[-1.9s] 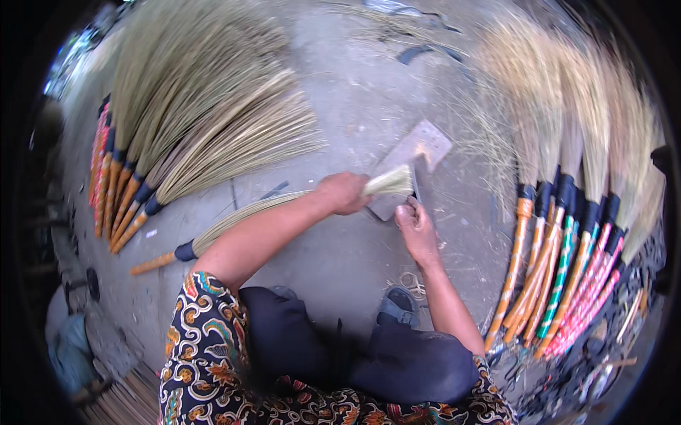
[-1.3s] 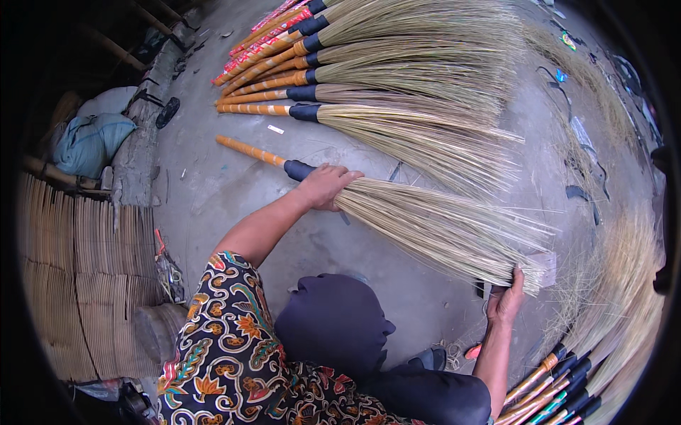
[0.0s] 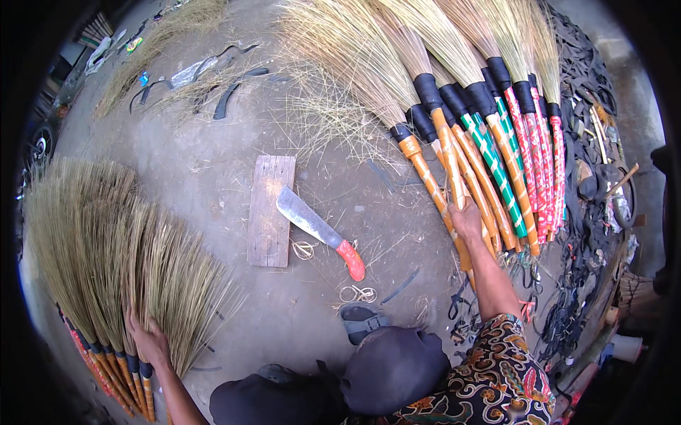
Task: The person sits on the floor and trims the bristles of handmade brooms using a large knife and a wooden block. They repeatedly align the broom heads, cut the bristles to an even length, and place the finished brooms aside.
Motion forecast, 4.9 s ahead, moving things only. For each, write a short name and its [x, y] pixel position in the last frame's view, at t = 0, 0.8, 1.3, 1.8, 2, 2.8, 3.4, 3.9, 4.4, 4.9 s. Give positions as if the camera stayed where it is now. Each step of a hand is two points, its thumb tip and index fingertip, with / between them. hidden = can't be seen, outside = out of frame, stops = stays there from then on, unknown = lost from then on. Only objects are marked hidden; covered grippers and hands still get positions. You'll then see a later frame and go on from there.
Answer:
large knife with red handle: [321, 228] [321, 228] [321, 228] [321, 228] [321, 228] [328, 212] [296, 213] [289, 225] [298, 208] [292, 234]
brownish straw broom with orange handle: [413, 55] [178, 135] [237, 247] [240, 321] [229, 338] [203, 332] stops
left hand: [148, 320]/[132, 307] [172, 227]/[188, 219] [269, 201]/[251, 186] [266, 288]/[258, 282] [268, 264]/[255, 265] [259, 243]/[250, 260] stops
right hand: [450, 206]/[455, 204] [263, 186]/[253, 166] [225, 301]/[234, 263] [281, 196]/[274, 195] [285, 247]/[289, 231] [328, 249]/[330, 243] [303, 238]/[311, 239] [303, 244]/[312, 243] [304, 244]/[311, 242] [305, 253]/[316, 253]

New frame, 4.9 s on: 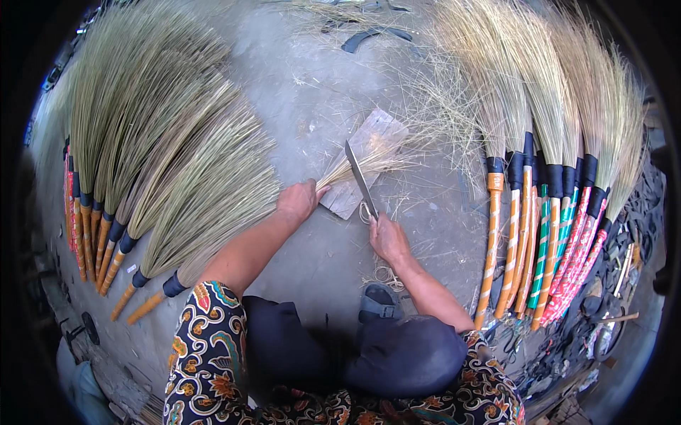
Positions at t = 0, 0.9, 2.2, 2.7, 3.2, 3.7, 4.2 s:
large knife with red handle: [365, 193] [378, 198] [387, 209] stops
brownish straw broom with orange handle: [220, 244] [219, 246] [147, 263] [147, 223] [151, 199] [151, 207] [153, 221]
straw broom with orange collar and striped handle: [493, 133] [493, 133] [493, 133] [493, 133] [493, 133] [490, 112] [473, 4]
left hand: [328, 188]/[308, 190] [328, 186]/[308, 190] [146, 282]/[126, 262] [141, 259]/[123, 243] [130, 243]/[120, 230] [220, 134]/[225, 112] [455, 104]/[420, 85]
right hand: [373, 218]/[379, 223] [372, 227]/[378, 228] [376, 131]/[357, 126] [395, 180]/[406, 173] [495, 256]/[508, 258] [473, 245]/[474, 245] [374, 206]/[416, 161]

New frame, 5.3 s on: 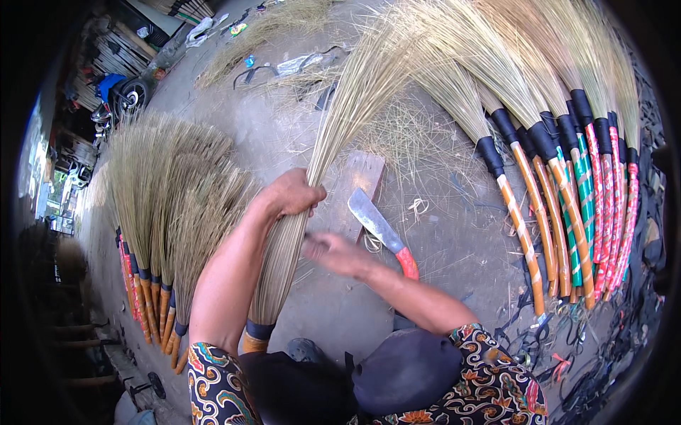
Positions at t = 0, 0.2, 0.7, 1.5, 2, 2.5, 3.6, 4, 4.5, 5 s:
large knife with red handle: [384, 231] [384, 231] [387, 236] [361, 220] [361, 218] [363, 202] [374, 208] [372, 214] [368, 229] [375, 231]
straw broom with orange collar and striped handle: [285, 244] [287, 300] [272, 297] [260, 298] [257, 296] [258, 295] [259, 296] [259, 295] [259, 297] [281, 321]
left hand: [327, 199]/[317, 200] [326, 265]/[319, 262] [332, 226]/[319, 235] [334, 223]/[323, 234] [336, 229]/[323, 236] [336, 229]/[322, 237] [334, 227]/[322, 235] [334, 229]/[322, 236] [333, 229]/[320, 235] [239, 304]/[214, 248]
right hand: [302, 252]/[308, 234] [370, 157]/[368, 163] [394, 251]/[405, 236] [376, 235]/[383, 233] [376, 234]/[384, 235] [377, 232]/[384, 233] [377, 240]/[384, 241] [377, 242]/[383, 243] [378, 250]/[387, 249] [321, 245]/[322, 233]

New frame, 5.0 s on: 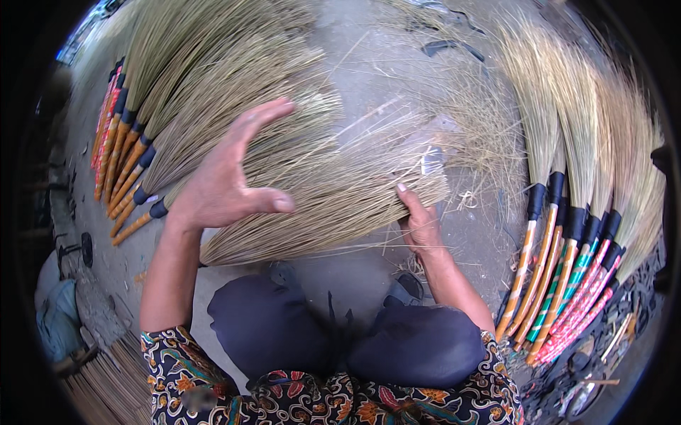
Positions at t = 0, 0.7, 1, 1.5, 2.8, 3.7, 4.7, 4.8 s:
large knife with red handle: [423, 196] [432, 205] [432, 205] [432, 205] [432, 205] [432, 205] [454, 217] [449, 199]
straw broom with orange collar and striped handle: [271, 234] [113, 162] [95, 146] [247, 93] stops
straw broom with orange and white striped handle: [541, 159] [541, 161] [541, 161] [541, 162] [541, 86] [376, 196] [280, 199] [280, 199]
left hand: [289, 213]/[279, 120] [130, 192]/[114, 172] [135, 160]/[114, 145] [161, 151]/[153, 145] [524, 121]/[503, 83] [428, 178]/[413, 168] [381, 167]/[357, 168] [382, 167]/[357, 170]
right hand: [400, 186]/[397, 172] [510, 126]/[497, 122] [484, 156]/[481, 159] [512, 261]/[524, 262] [519, 185]/[506, 153] [474, 147]/[460, 138] [446, 243]/[447, 238] [447, 235]/[448, 230]

